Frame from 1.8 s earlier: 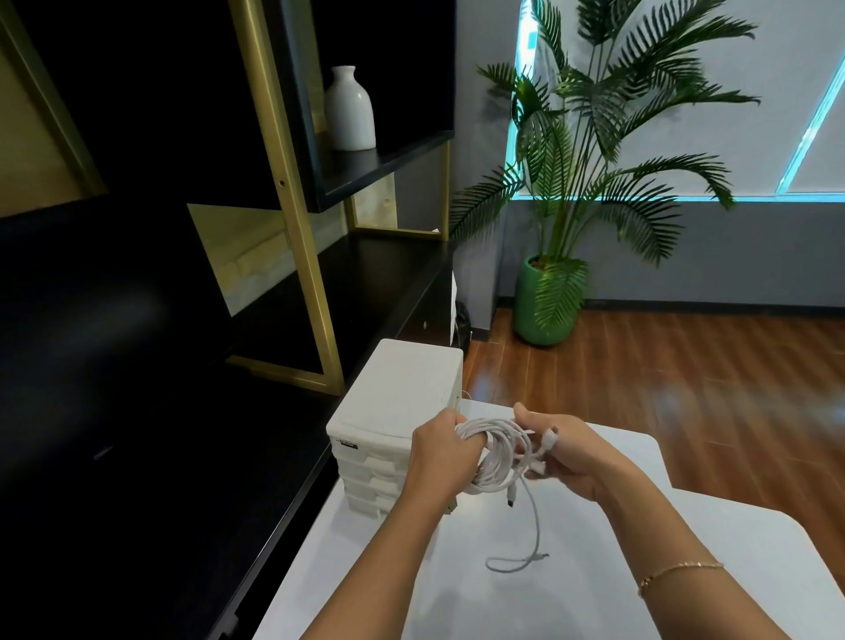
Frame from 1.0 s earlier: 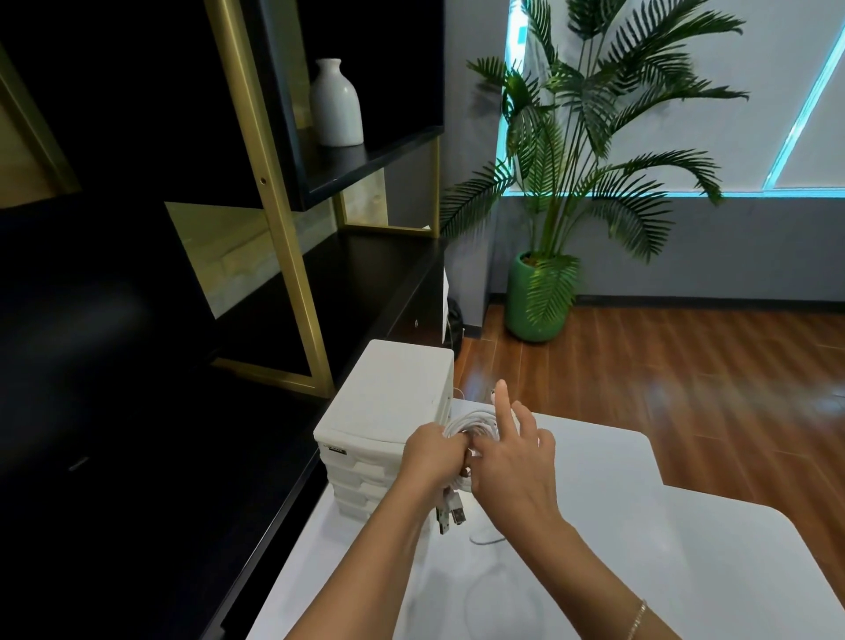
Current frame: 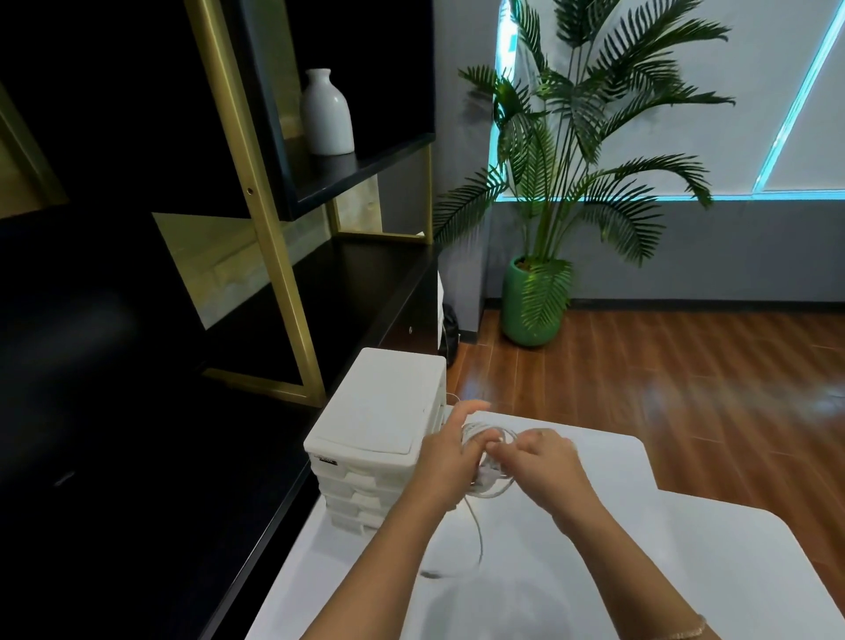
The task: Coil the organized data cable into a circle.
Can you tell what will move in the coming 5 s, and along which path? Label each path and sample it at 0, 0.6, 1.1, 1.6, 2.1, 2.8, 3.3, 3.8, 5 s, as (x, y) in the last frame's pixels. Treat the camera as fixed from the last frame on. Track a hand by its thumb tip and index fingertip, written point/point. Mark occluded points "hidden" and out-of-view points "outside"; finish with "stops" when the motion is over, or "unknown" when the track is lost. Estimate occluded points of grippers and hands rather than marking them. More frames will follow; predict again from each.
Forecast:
white data cable bundle: (487, 462) (495, 482) (497, 487) (502, 515) (502, 504) (513, 487) (512, 491) (494, 490) (495, 487)
left hand: (489, 421)/(490, 400) (488, 432)/(493, 444) (495, 442)/(505, 436) (526, 492)/(522, 480) (524, 491)/(506, 465) (511, 463)/(493, 449) (504, 455)/(497, 448) (483, 457)/(473, 477) (512, 477)/(497, 466)
right hand: (493, 437)/(504, 473) (505, 423)/(521, 470) (503, 445)/(518, 477) (527, 470)/(535, 489) (519, 420)/(521, 424) (499, 473)/(499, 485) (510, 477)/(517, 497) (523, 437)/(521, 438) (499, 506)/(492, 506)

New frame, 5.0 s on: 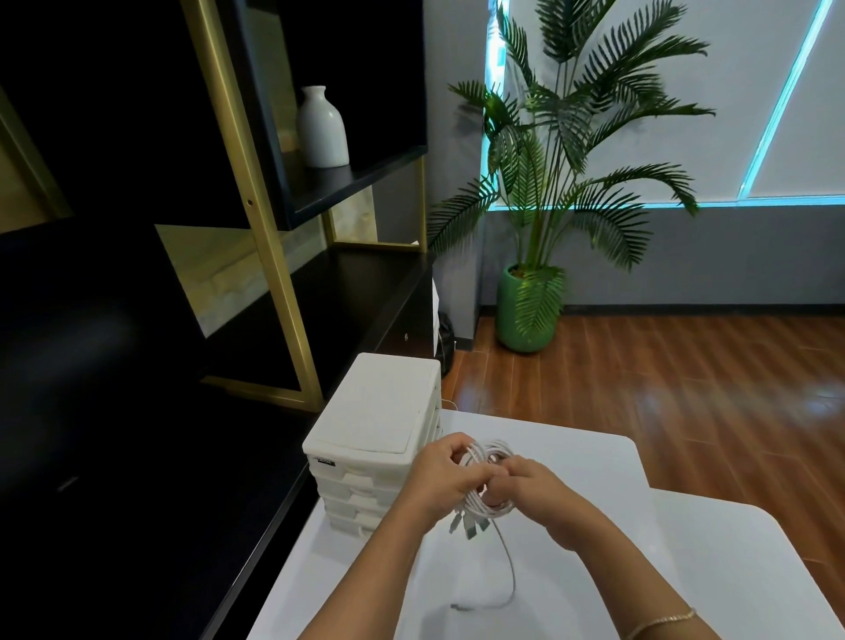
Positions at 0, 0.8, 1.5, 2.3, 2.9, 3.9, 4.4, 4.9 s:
left hand: (502, 471)/(487, 461) (492, 485)/(500, 446) (511, 488)/(486, 425) (502, 494)/(481, 419) (497, 458)/(500, 453) (496, 468)/(486, 487) (485, 466)/(476, 472) (464, 466)/(457, 465)
right hand: (489, 497)/(483, 499) (494, 480)/(489, 485) (496, 468)/(486, 490) (495, 478)/(495, 494) (506, 476)/(508, 493) (514, 478)/(526, 485) (522, 486)/(542, 492) (504, 441)/(509, 456)

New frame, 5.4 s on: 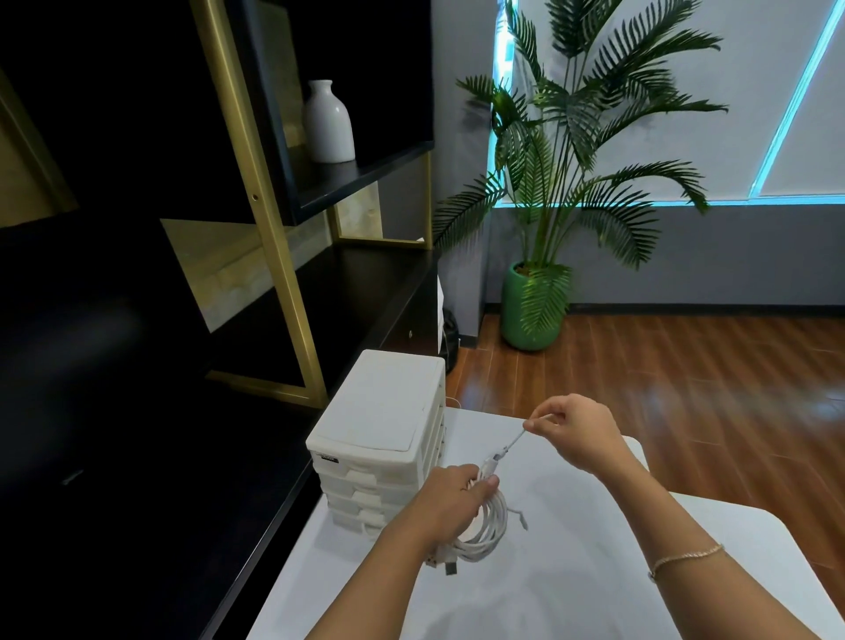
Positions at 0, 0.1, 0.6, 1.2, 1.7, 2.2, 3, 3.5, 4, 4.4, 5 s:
white data cable bundle: (483, 523) (485, 524) (484, 520) (485, 517) (480, 529) (491, 540) (504, 513) (504, 509) (476, 486) (477, 485) (481, 498)
left hand: (496, 472)/(483, 500) (497, 470)/(487, 499) (496, 463)/(487, 435) (487, 455)/(488, 457) (486, 466)/(480, 489) (490, 485)/(491, 516) (509, 490)/(499, 474) (506, 485)/(501, 473) (481, 456)/(471, 446) (493, 457)/(475, 453) (483, 476)/(493, 457)
right hand: (523, 413)/(527, 416) (523, 420)/(530, 425) (496, 456)/(490, 425) (499, 468)/(494, 441) (500, 461)/(489, 461) (495, 470)/(492, 477) (523, 487)/(508, 503) (516, 479)/(512, 494) (477, 481)/(475, 480) (476, 480)/(477, 504) (512, 429)/(513, 458)

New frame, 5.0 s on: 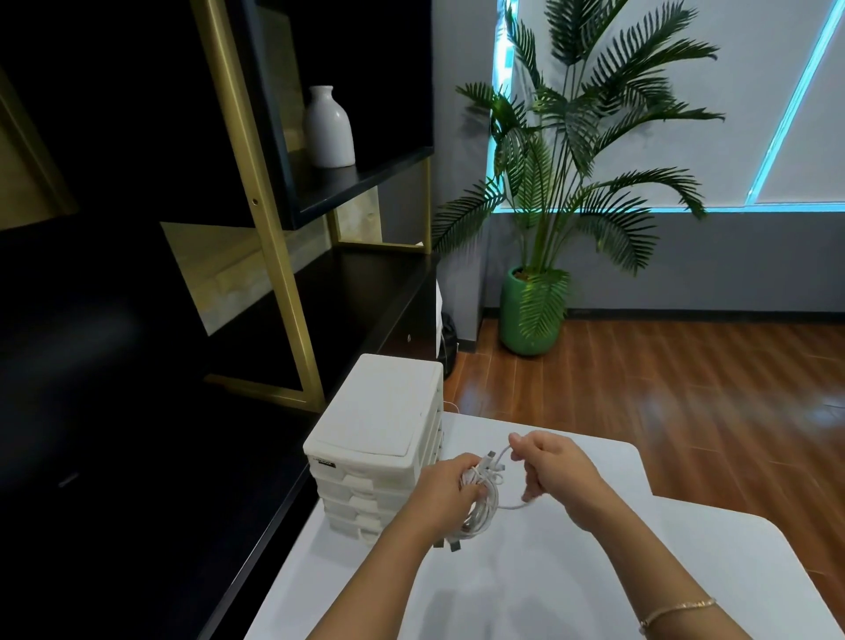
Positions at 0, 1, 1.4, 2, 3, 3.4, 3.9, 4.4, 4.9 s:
left hand: (481, 479)/(490, 461) (481, 480)/(483, 482) (465, 478)/(463, 482) (451, 463)/(451, 457) (462, 466)/(453, 446) (461, 465)/(473, 457) (466, 463)/(477, 457) (458, 454)/(454, 437) (484, 473)/(463, 472)
right hand: (510, 432)/(510, 461) (500, 463)/(498, 472) (490, 478)/(481, 478) (491, 505)/(488, 498) (479, 499)/(485, 480) (471, 495)/(484, 477) (469, 505)/(471, 491) (467, 467)/(463, 465) (477, 485)/(463, 490)

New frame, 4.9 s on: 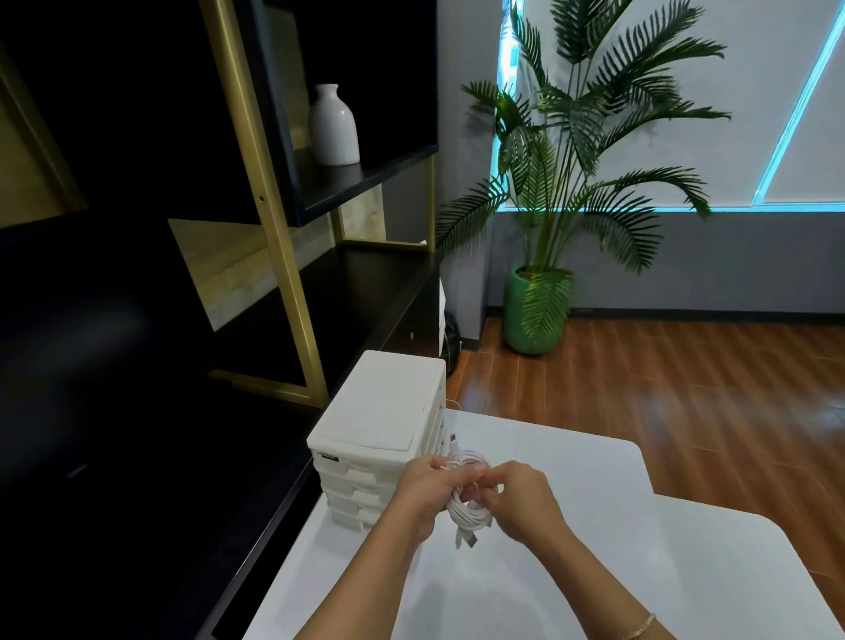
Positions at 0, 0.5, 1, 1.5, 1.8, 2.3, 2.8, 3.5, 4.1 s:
white data cable bundle: (469, 492) (470, 489) (468, 511) (491, 487) (480, 492) (482, 489) (473, 515) (483, 529) (485, 528)
left hand: (486, 470)/(465, 469) (487, 466)/(470, 461) (494, 494)/(488, 478) (503, 460)/(491, 438) (477, 465)/(480, 460) (488, 480)/(468, 465) (486, 519)/(473, 488) (487, 518)/(485, 496) (497, 508)/(490, 491)
right hand: (478, 482)/(464, 487) (489, 476)/(481, 487) (511, 419)/(511, 449) (512, 468)/(511, 488) (503, 465)/(501, 475) (478, 485)/(474, 478) (490, 492)/(495, 522) (503, 488)/(495, 493) (500, 504)/(495, 502)

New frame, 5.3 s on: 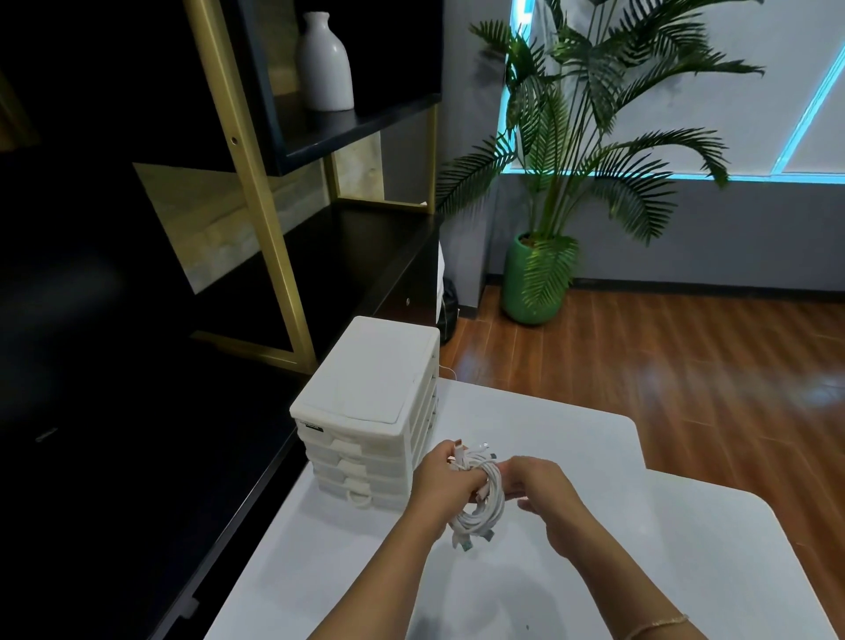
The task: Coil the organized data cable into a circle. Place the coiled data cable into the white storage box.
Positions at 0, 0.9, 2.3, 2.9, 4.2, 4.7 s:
white data cable bundle: (479, 494) (472, 515) (446, 566) stops
translucent white storage box drawer: (358, 492) (358, 492) (358, 492) (358, 492) (300, 519) (294, 526)
left hand: (481, 474)/(475, 456) (472, 468)/(469, 480) (427, 565)/(422, 535) (343, 415)/(344, 396) (350, 414)/(361, 397) (353, 415)/(361, 396)
right hand: (491, 481)/(483, 489) (478, 507)/(473, 493) (452, 563)/(475, 564) (399, 526)/(391, 502) (297, 597)/(314, 559) (360, 536)/(354, 523)

